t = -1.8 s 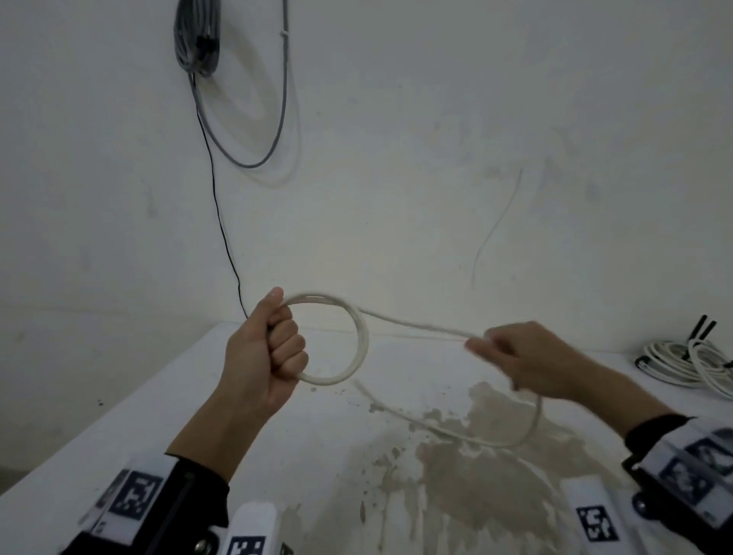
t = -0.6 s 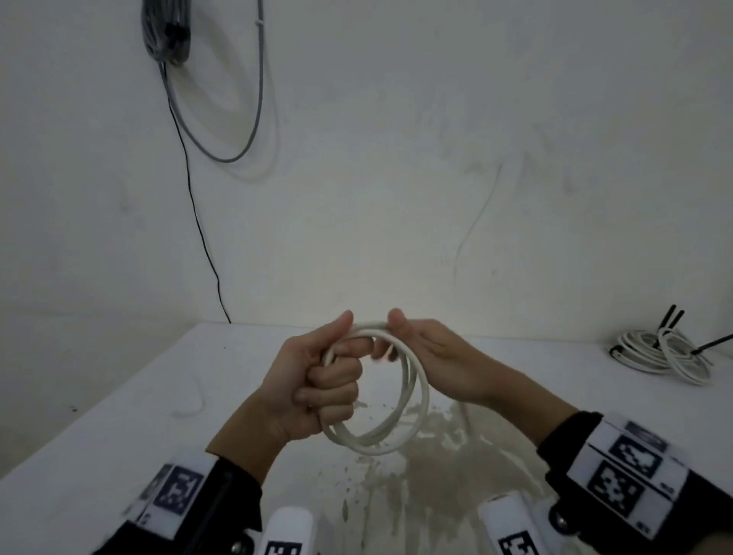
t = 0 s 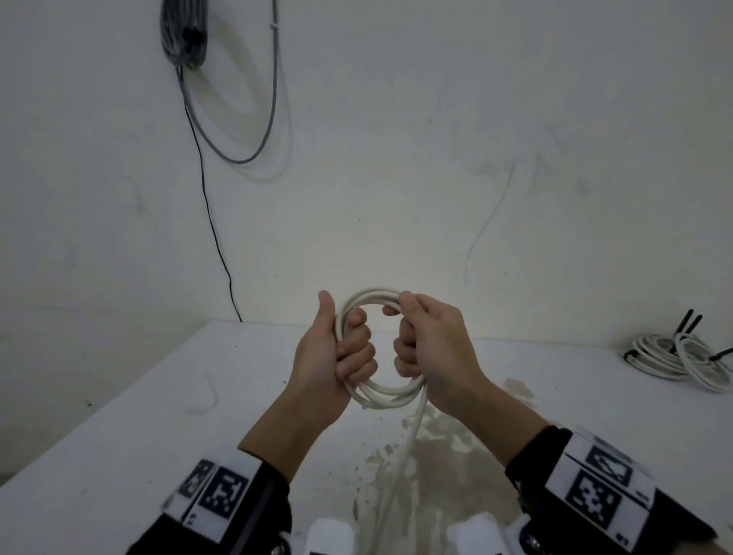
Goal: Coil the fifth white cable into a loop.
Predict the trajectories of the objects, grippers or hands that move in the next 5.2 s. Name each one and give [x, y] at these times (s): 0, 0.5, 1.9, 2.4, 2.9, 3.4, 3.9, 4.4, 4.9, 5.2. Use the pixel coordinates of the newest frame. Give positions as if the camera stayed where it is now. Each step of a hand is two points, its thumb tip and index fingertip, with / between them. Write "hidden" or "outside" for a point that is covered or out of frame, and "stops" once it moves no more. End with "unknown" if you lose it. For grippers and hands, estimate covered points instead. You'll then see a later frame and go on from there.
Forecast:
white cable: [381, 349] [383, 369] [363, 352] [376, 342] [362, 326] [319, 357] [386, 372] [382, 361] [386, 355] [387, 382]
left hand: [327, 289]/[355, 326] [354, 297]/[358, 330] [326, 291]/[322, 332] [341, 287]/[336, 324] [313, 270]/[308, 307] [266, 266]/[285, 283] [371, 296]/[357, 345] [342, 296]/[351, 337] [354, 313]/[370, 333] [378, 336]/[387, 358]
right hand: [402, 294]/[385, 316] [419, 278]/[398, 313] [388, 300]/[392, 342] [411, 309]/[386, 322] [376, 297]/[366, 266] [392, 374]/[365, 366] [414, 305]/[402, 311] [399, 300]/[381, 328] [426, 312]/[398, 320] [420, 320]/[392, 322]

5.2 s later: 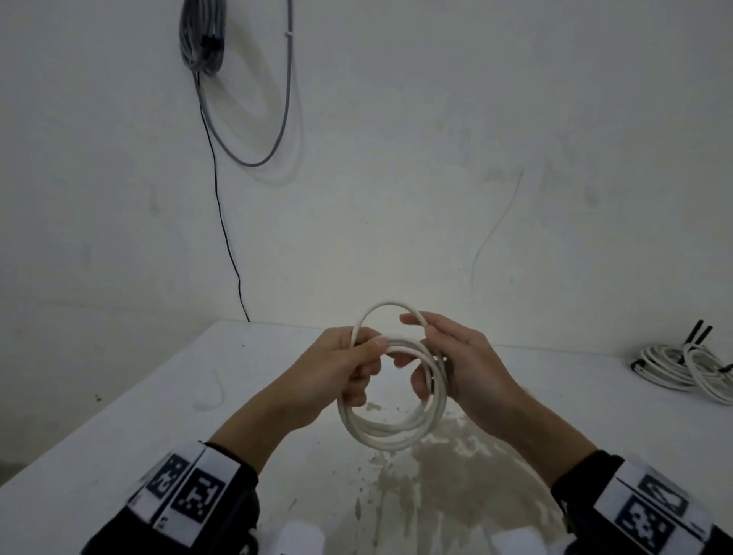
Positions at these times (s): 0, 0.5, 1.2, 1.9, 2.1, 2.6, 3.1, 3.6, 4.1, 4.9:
white cable: [392, 383] [406, 390] [395, 384] [391, 384] [379, 374] [391, 395] [402, 370] [411, 347] [397, 359] [392, 375]
left hand: [384, 338]/[392, 359] [374, 315]/[414, 347] [372, 328]/[393, 348] [373, 326]/[388, 354] [361, 320]/[371, 348] [394, 337]/[400, 369] [383, 298]/[396, 338] [386, 330]/[403, 336] [368, 301]/[376, 340] [363, 305]/[382, 358]
right hand: [425, 323]/[398, 324] [419, 310]/[408, 344] [416, 331]/[402, 341] [429, 318]/[404, 331] [489, 287]/[467, 302] [398, 352]/[389, 319] [405, 326]/[400, 345] [429, 319]/[421, 282] [411, 344]/[403, 296] [413, 350]/[401, 316]

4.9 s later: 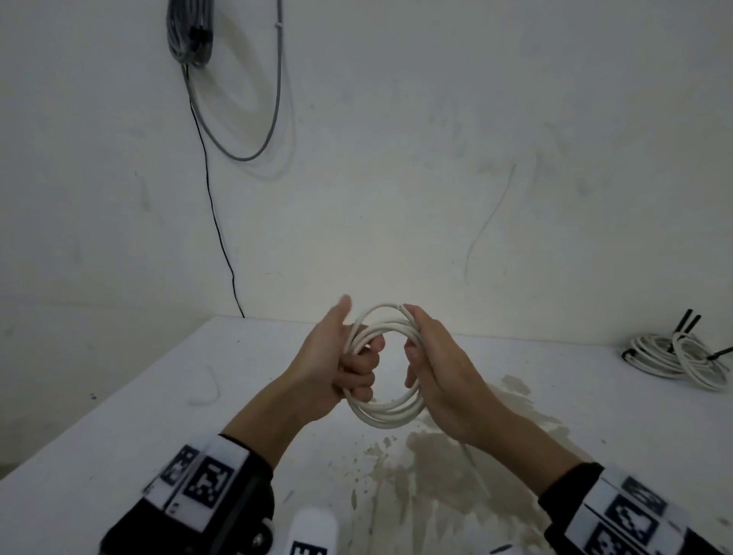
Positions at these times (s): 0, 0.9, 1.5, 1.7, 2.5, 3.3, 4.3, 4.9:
white cable: [386, 366] [393, 406] [378, 344] [374, 337] [411, 376] [403, 393] [346, 384] [250, 355]
left hand: [356, 297]/[376, 350] [379, 320]/[396, 367] [328, 290]/[352, 325] [319, 303]/[355, 329] [369, 348]/[412, 370] [384, 336]/[392, 369] [304, 340]/[343, 379] [185, 329]/[219, 354]
right hand: [407, 342]/[394, 308] [391, 361]/[369, 344] [406, 328]/[396, 351] [412, 309]/[379, 324] [405, 333]/[403, 351] [416, 321]/[392, 339] [363, 306]/[383, 352] [298, 343]/[264, 344]

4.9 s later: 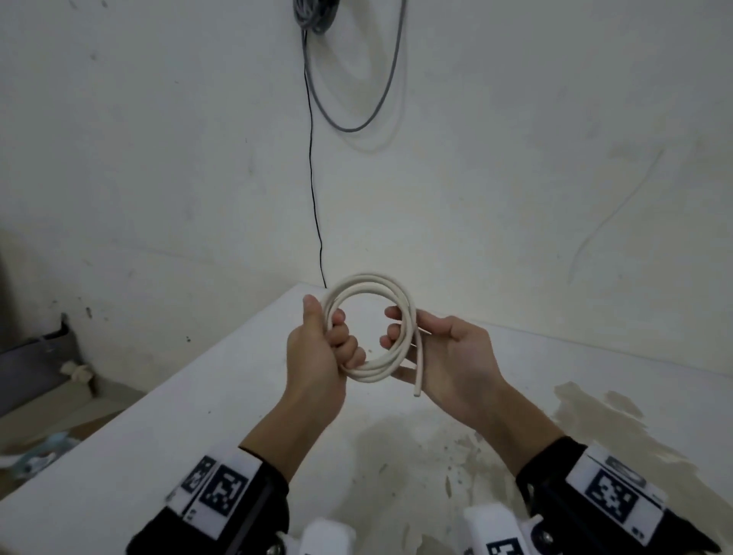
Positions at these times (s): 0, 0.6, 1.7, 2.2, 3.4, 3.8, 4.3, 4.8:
white cable: [369, 327] [413, 376] [453, 405] [438, 346] [437, 365] [439, 372] [448, 388] [434, 390]
left hand: [310, 293]/[342, 322] [384, 321]/[399, 359] [437, 355]/[446, 364] [395, 293]/[398, 321] [397, 305]/[415, 335] [409, 314]/[407, 347] [454, 346]/[436, 365] [433, 349]/[422, 357]
right hand: [416, 323]/[385, 319] [448, 318]/[424, 344] [434, 333]/[446, 361] [423, 380]/[430, 338] [431, 403]/[434, 411] [441, 404]/[444, 345] [459, 346]/[458, 334] [447, 321]/[459, 354]

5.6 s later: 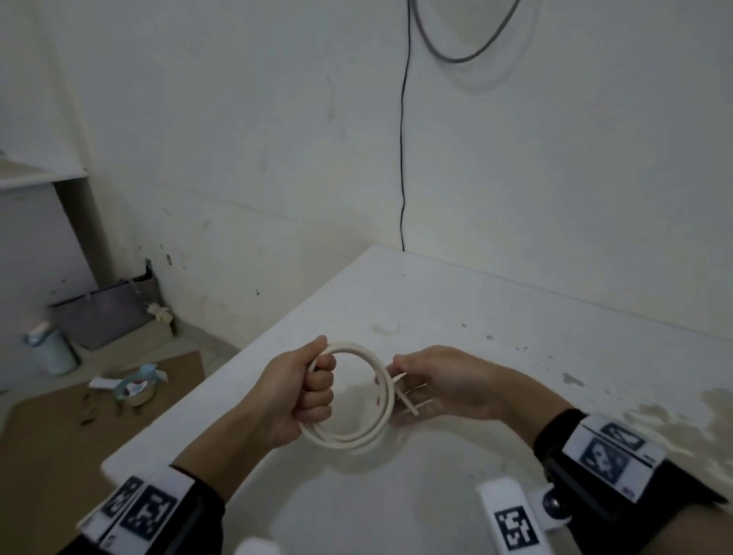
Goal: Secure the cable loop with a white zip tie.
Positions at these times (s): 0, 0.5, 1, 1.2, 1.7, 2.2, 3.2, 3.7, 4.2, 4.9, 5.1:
white cable: [347, 395] [337, 381] [446, 344] [521, 358] [674, 420] [623, 418] [646, 428] [668, 460] [652, 455] [720, 468] outside
white zip tie: [395, 326] [394, 334] [473, 295] [534, 338] [679, 364] outside [669, 410] outside [732, 352] outside outside
left hand: [325, 336]/[317, 365] [314, 324]/[307, 352] [403, 279]/[412, 317] [462, 298]/[496, 338] [646, 333]/[669, 348] [633, 334]/[612, 363] [660, 322]/[650, 363] [663, 363]/[682, 368] [679, 376]/[669, 406] [712, 361]/outside outside
right hand: [391, 360]/[378, 388] [404, 336]/[404, 344] [461, 292]/[478, 304] [546, 296]/[566, 312] [677, 324]/[697, 356] outside/[724, 329] [646, 391]/[641, 340] [673, 361]/[637, 341] [671, 358]/[638, 386] outside/[677, 293] outside

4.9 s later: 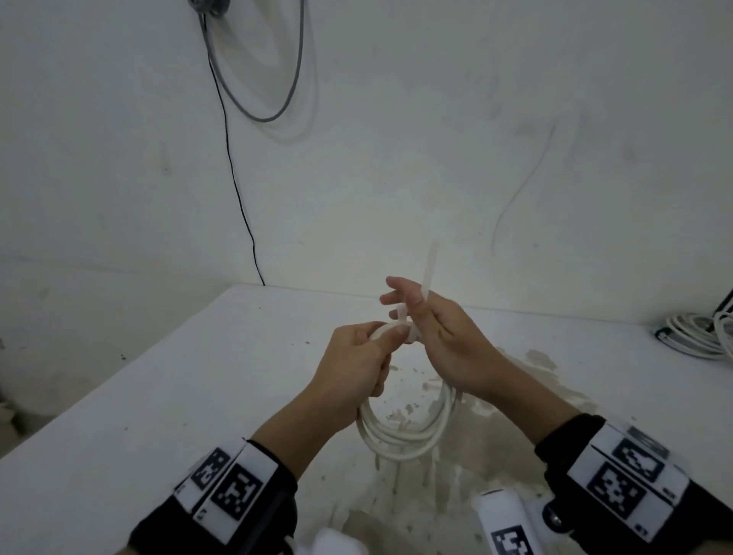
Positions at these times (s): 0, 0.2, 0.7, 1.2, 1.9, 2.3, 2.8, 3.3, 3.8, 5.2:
white cable: [404, 397] [428, 390] [449, 370] [449, 367] [441, 375] [442, 386] [430, 382] [429, 383] [431, 385] [401, 373]
white zip tie: [425, 288] [454, 304] [469, 312] [457, 322] [453, 319] [453, 328] [467, 340] [474, 349] [468, 361] [446, 333]
left hand: [403, 325]/[410, 348] [418, 327]/[429, 345] [443, 311]/[435, 335] [446, 304]/[434, 341] [448, 330]/[441, 333] [450, 342]/[444, 346] [448, 345]/[440, 344] [449, 359]/[444, 351] [449, 365]/[447, 359] [417, 329]/[419, 325]
right hand: [405, 291]/[378, 282] [441, 288]/[448, 267] [478, 282]/[466, 317] [460, 305]/[462, 313] [457, 310]/[439, 298] [456, 314]/[456, 323] [466, 386]/[456, 328] [464, 404]/[470, 347] [454, 389]/[485, 377] [492, 328]/[484, 341]

